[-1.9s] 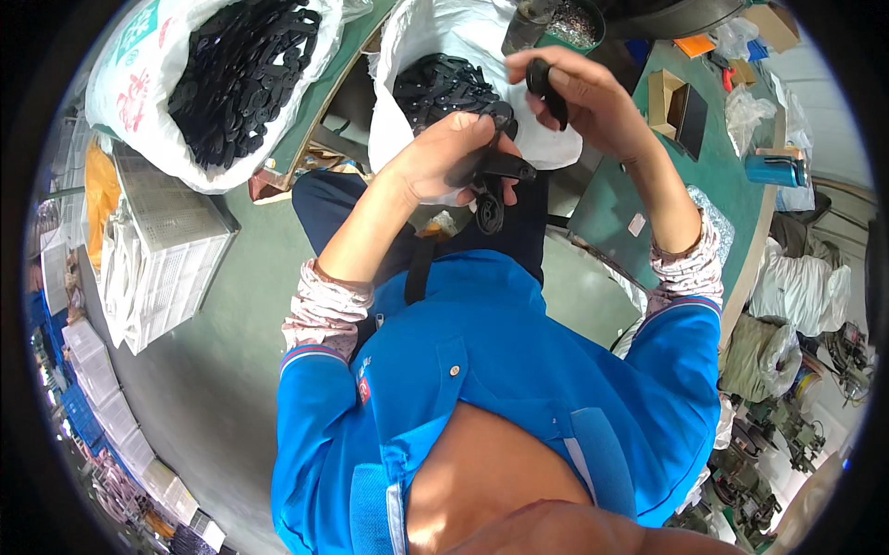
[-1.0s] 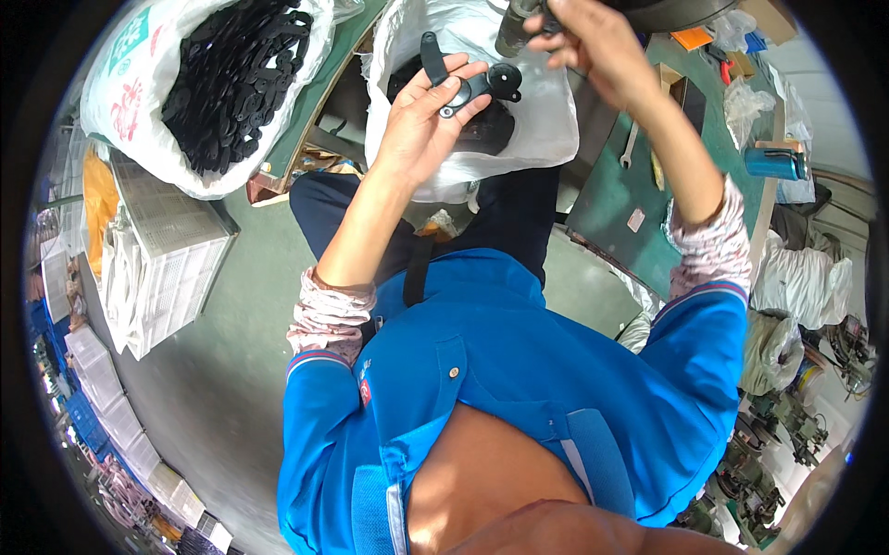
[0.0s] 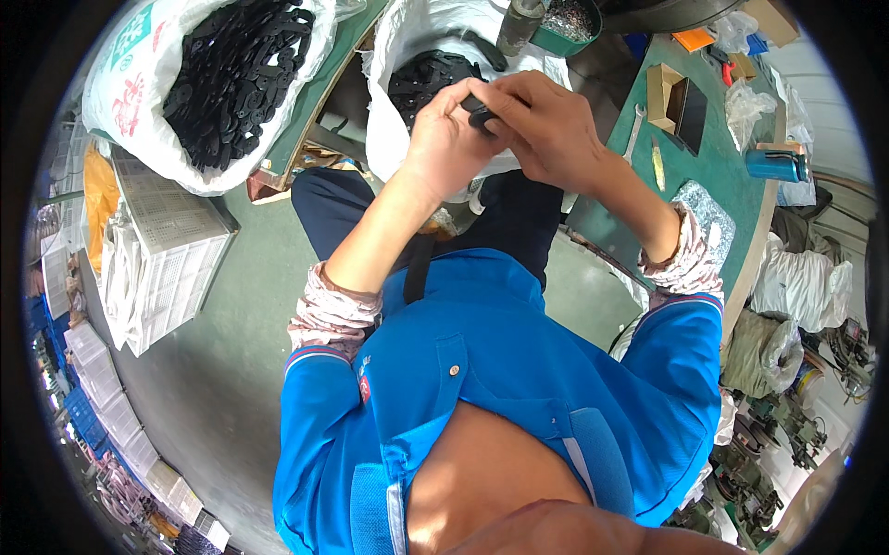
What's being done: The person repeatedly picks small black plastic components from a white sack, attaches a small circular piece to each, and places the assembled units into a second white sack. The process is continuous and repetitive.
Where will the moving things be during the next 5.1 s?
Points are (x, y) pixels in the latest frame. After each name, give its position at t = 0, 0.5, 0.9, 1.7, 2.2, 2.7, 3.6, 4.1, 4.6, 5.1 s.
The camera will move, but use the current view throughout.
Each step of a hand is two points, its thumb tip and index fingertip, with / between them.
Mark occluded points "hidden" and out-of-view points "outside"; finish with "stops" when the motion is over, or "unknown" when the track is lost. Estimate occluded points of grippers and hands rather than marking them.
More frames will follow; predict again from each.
black plastic lever with round head: (479, 114) (594, 14) (591, 15) hidden hidden hidden hidden hidden hidden hidden
black plastic lever with round head: (483, 99) (518, 131) (521, 125) (546, 122) (536, 152) (514, 155) (512, 170) (512, 168) (489, 158) (469, 79)
handful of black plastic levers: hidden hidden hidden hidden hidden hidden (262, 69) (268, 68) (225, 108) (427, 69)
left hand: (456, 82)/(510, 82) (486, 95)/(520, 92) (497, 115)/(516, 89) (286, 85)/(260, 62) (275, 102)/(262, 58) (275, 96)/(264, 62) (283, 99)/(275, 72) (269, 85)/(258, 67) (220, 92)/(226, 85) (439, 59)/(451, 57)
right hand: (501, 123)/(478, 95) outside outside (555, 128)/(543, 113) (549, 158)/(537, 141) (530, 163)/(518, 146) (526, 177)/(514, 161) (526, 177)/(515, 161) (501, 157)/(489, 148) (480, 82)/(467, 52)

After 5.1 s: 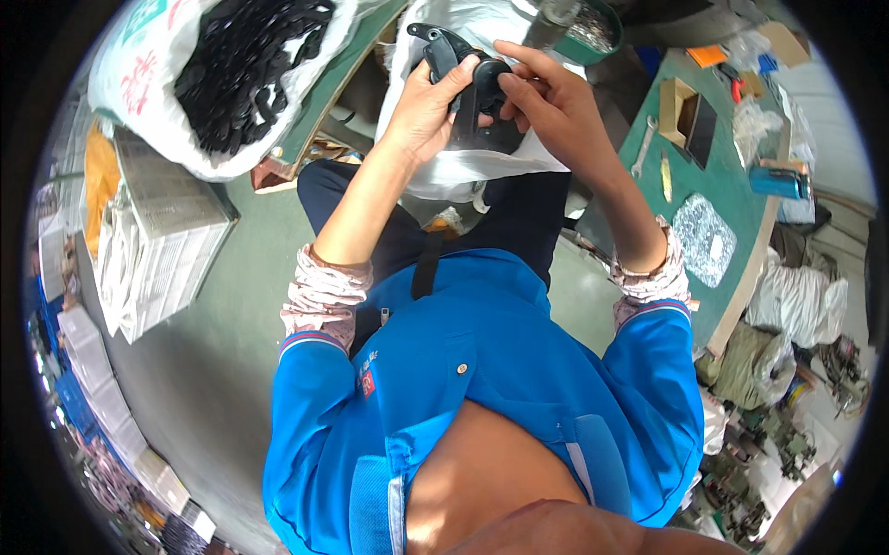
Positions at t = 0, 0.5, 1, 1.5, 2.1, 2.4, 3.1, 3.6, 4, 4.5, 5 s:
black plastic lever with round head: (495, 80) (531, 83) (561, 72) (627, 28) hidden hidden hidden hidden hidden hidden hidden
handful of black plastic levers: (451, 67) (480, 78) (462, 67) (482, 73) (487, 104) (472, 74) (453, 79) (469, 82) (474, 109) hidden hidden
black plastic lever with round head: hidden hidden hidden (510, 95) (507, 131) (549, 105) (603, 27) (556, 132) hidden hidden hidden
black plastic lever with round head: hidden hidden hidden hidden hidden hidden (487, 84) (504, 88) (514, 106) (626, 23) hidden
black plastic lever with round head: hidden hidden hidden hidden hidden hidden hidden hidden hidden (497, 110) (519, 151)
left hand: (465, 57)/(475, 56) (498, 79)/(502, 66) (482, 71)/(480, 53) (494, 78)/(499, 64) (495, 106)/(509, 91) (500, 84)/(494, 64) (465, 65)/(477, 68) (471, 61)/(486, 63) (483, 74)/(509, 82) (511, 98)/(527, 96) (514, 162)/(521, 147)
right hand: (506, 84)/(494, 53) (540, 83)/(526, 68) (571, 65)/(563, 45) outside (571, 97)/(559, 75) (553, 91)/(531, 64) outside (547, 101)/(517, 107) (532, 118)/(518, 83) outside (535, 137)/(525, 123)

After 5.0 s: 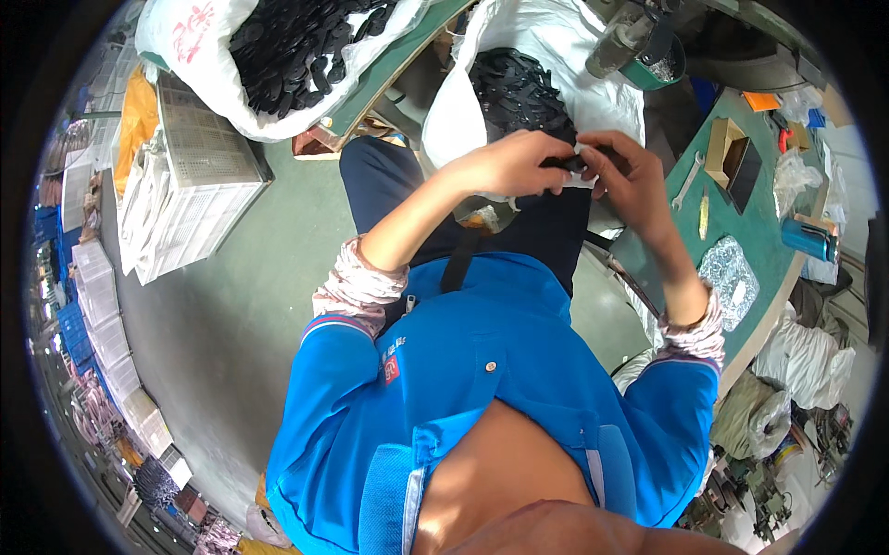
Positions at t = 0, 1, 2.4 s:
black plastic lever with round head: (569, 162) (515, 192) (501, 195)
left hand: (563, 172)/(572, 159) (320, 80)/(284, 45) (332, 81)/(270, 56)
right hand: (588, 152)/(580, 136) (547, 194)/(535, 194) (535, 198)/(522, 198)

